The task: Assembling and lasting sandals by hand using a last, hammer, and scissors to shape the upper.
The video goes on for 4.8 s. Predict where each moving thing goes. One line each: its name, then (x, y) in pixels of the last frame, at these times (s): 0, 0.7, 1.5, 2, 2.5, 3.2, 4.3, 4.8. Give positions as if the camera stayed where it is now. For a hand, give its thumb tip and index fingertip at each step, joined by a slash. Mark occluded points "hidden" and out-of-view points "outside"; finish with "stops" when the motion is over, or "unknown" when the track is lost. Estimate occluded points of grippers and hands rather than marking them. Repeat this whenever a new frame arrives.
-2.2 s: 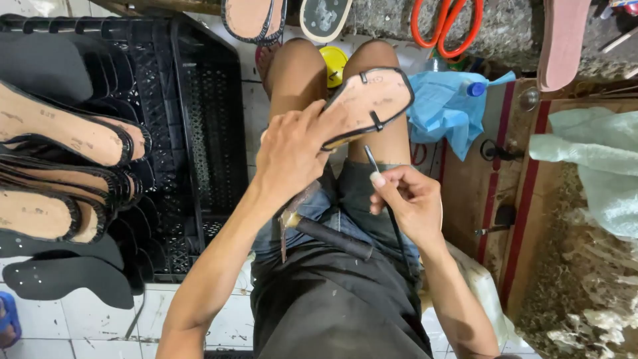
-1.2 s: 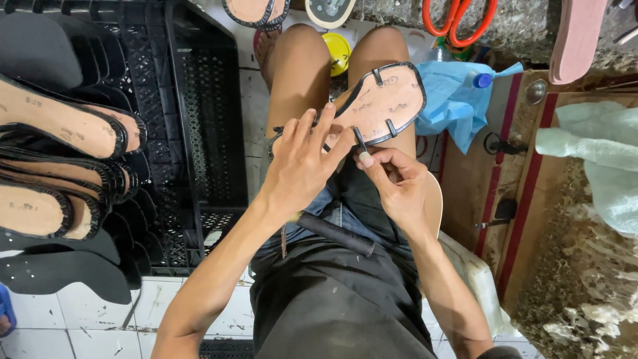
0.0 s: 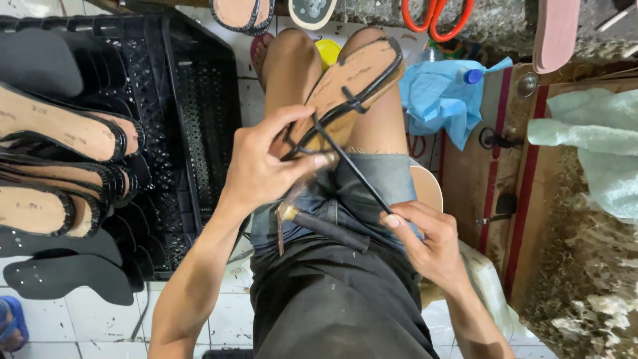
sandal on wooden last: (339, 102) (347, 176) (371, 136) (361, 116) (359, 118) (355, 115) (334, 98) (351, 90)
thin black strap: (351, 168) (339, 193) (359, 140) (351, 136) (349, 130) (342, 123) (328, 101) (326, 120)
left hand: (324, 163)/(313, 114) (318, 218)/(314, 156) (331, 155)/(353, 131) (328, 145)/(354, 100) (333, 152)/(347, 96) (325, 153)/(343, 94) (313, 132)/(330, 69) (345, 105)/(374, 88)
right hand: (389, 217)/(381, 220) (386, 217)/(383, 224) (359, 160)/(351, 167) (367, 163)/(357, 166) (347, 167)/(346, 171) (339, 150)/(336, 153) (315, 116)/(329, 89) (397, 127)/(416, 109)

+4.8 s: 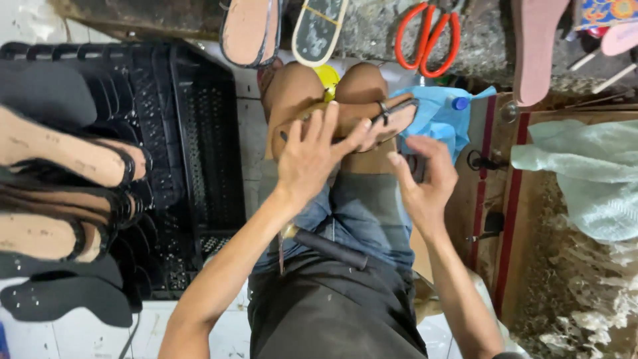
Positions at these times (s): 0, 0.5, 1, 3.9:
sandal on wooden last: (349, 122) (310, 155) (327, 146) (360, 134)
thin black strap: (326, 149) (325, 174) (331, 148) (344, 139)
left hand: (343, 134)/(371, 121) (289, 145)/(285, 101) (325, 172)/(288, 121) (371, 154)/(359, 118)
right hand: (391, 156)/(408, 140) (334, 223)/(358, 168) (372, 174)/(375, 133) unknown

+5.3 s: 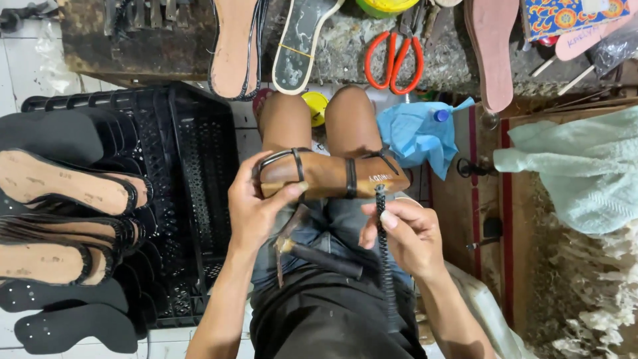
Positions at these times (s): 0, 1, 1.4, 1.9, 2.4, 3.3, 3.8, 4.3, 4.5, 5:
sandal on wooden last: (331, 175) (364, 196) (365, 197) (365, 197) (332, 180) (325, 156) (328, 150) (328, 143) (328, 145) (323, 134)
thin black strap: (351, 177) (378, 179) (381, 179) (381, 180) (352, 179) (321, 158) (323, 153) (324, 146) (325, 146) (320, 135)
black braided strap: (385, 254) (369, 244) (370, 244) (369, 244) (323, 205) (310, 191) (305, 178) (308, 173) (308, 173) (302, 157)
left hand: (307, 189)/(278, 161) (354, 247)/(363, 245) (357, 249)/(362, 247) (359, 250)/(368, 248) (310, 205)/(283, 180) (297, 187)/(303, 165) (291, 193)/(300, 155) (294, 186)/(294, 159) (294, 188)/(294, 157) (296, 179)/(290, 147)
right hand: (383, 219)/(363, 211) (377, 253)/(375, 256) (377, 253)/(377, 257) (370, 247)/(373, 256) (351, 243)/(347, 253) (326, 199)/(319, 205) (328, 201)/(325, 210) (327, 195)/(323, 203) (327, 194)/(324, 200) (312, 173)/(309, 179)

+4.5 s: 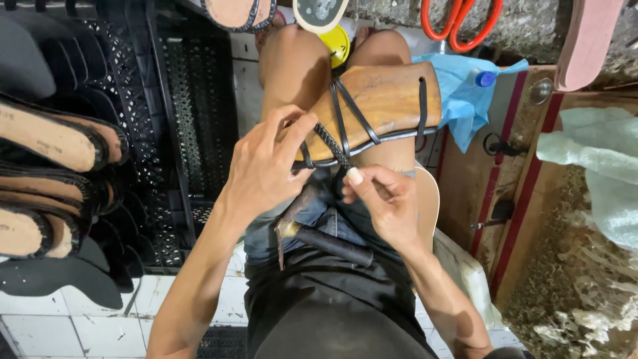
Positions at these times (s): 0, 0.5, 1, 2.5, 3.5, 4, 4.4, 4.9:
sandal on wooden last: (361, 110) (357, 95) (350, 80) (351, 110) (332, 122) (331, 123) (349, 116) (354, 128)
thin black strap: (356, 111) (353, 95) (338, 72) hidden hidden hidden hidden hidden
black braided strap: (330, 143) (325, 123) (323, 109) hidden (353, 144) (351, 142) (350, 141) (352, 150)
hammer with black handle: (319, 239) (319, 239) (319, 239) (393, 184) (424, 234) (361, 176) (559, 256) (436, 142)
left hand: (309, 157)/(315, 122) (315, 150)/(312, 107) (319, 143)/(308, 96) (324, 123)/(353, 90) (296, 131)/(295, 104) (290, 136)/(292, 105) (321, 117)/(341, 88) (320, 141)/(349, 88)
right hand: (351, 174)/(345, 180) (336, 145)/(330, 151) (329, 128)/(337, 92) (380, 202)/(393, 185) (383, 231)/(380, 192) (349, 191)/(359, 186) (448, 187)/(427, 199) (431, 146)/(425, 170)

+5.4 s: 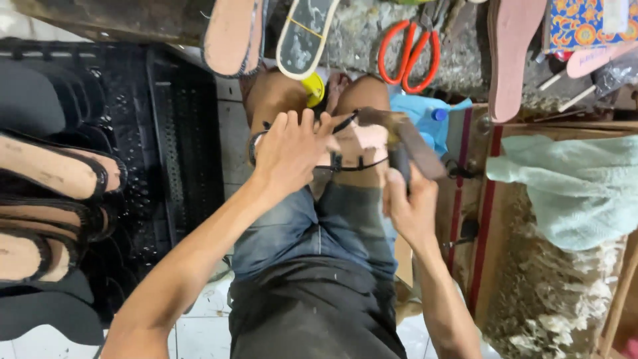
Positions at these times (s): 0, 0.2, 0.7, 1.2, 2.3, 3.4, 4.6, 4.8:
sandal on wooden last: (334, 144) (332, 136) (332, 140) (292, 148) (281, 126) (330, 154) (344, 143) (344, 143)
thin black strap: hidden hidden hidden (292, 163) (300, 175) (321, 150) (324, 114) (328, 120)
black braided strap: (336, 161) (335, 155) (332, 159) (289, 122) (288, 137) (373, 148) (382, 117) (384, 110)
hammer with black handle: (399, 155) (480, 246) (380, 201) (298, 254) stops
black braided strap: hidden hidden hidden hidden hidden outside (354, 67) (400, 122)
left hand: (299, 166)/(323, 115) (299, 157)/(318, 118) (299, 168)/(328, 117) (300, 184)/(301, 144) (315, 200)/(284, 139) outside (353, 51)/(340, 67) (345, 92)/(330, 110)
right hand: (398, 176)/(389, 191) (447, 239)/(426, 223) (372, 228)/(378, 219) (316, 259)/(320, 241) (355, 229)/(373, 220) (367, 153)/(373, 142) (367, 112)/(377, 97) (406, 115)/(420, 109)

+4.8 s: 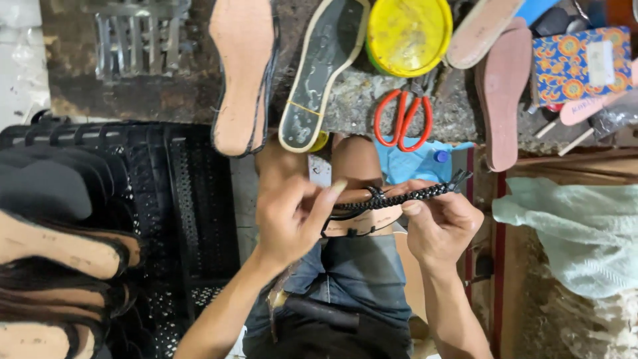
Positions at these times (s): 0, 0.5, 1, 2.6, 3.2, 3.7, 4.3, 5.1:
sandal on wooden last: (349, 217) (350, 216) (334, 222) (342, 218) (343, 234) (343, 234) (330, 224) (328, 225)
thin black strap: (325, 208) (335, 204) (322, 217) (329, 212) (330, 225) (330, 225) (316, 218) (315, 214)
black braided strap: (377, 193) (380, 210) (372, 206) (379, 203) (379, 215) (379, 215) (367, 192) (365, 195)
black braided strap: (394, 199) (440, 163) (406, 91) stops
flat metal shank strip: hidden hidden hidden hidden (357, 261) (346, 208) (339, 206) (322, 226)
left hand: (338, 188)/(327, 201) (348, 228)/(336, 210) (270, 174)/(270, 167) unknown
right hand: (398, 198)/(411, 192) (426, 167)/(435, 167) (377, 106)/(381, 94) (398, 202)/(400, 193) (363, 271)/(366, 254) (377, 228)/(375, 225) (381, 216)/(379, 209) (356, 221)/(353, 214)

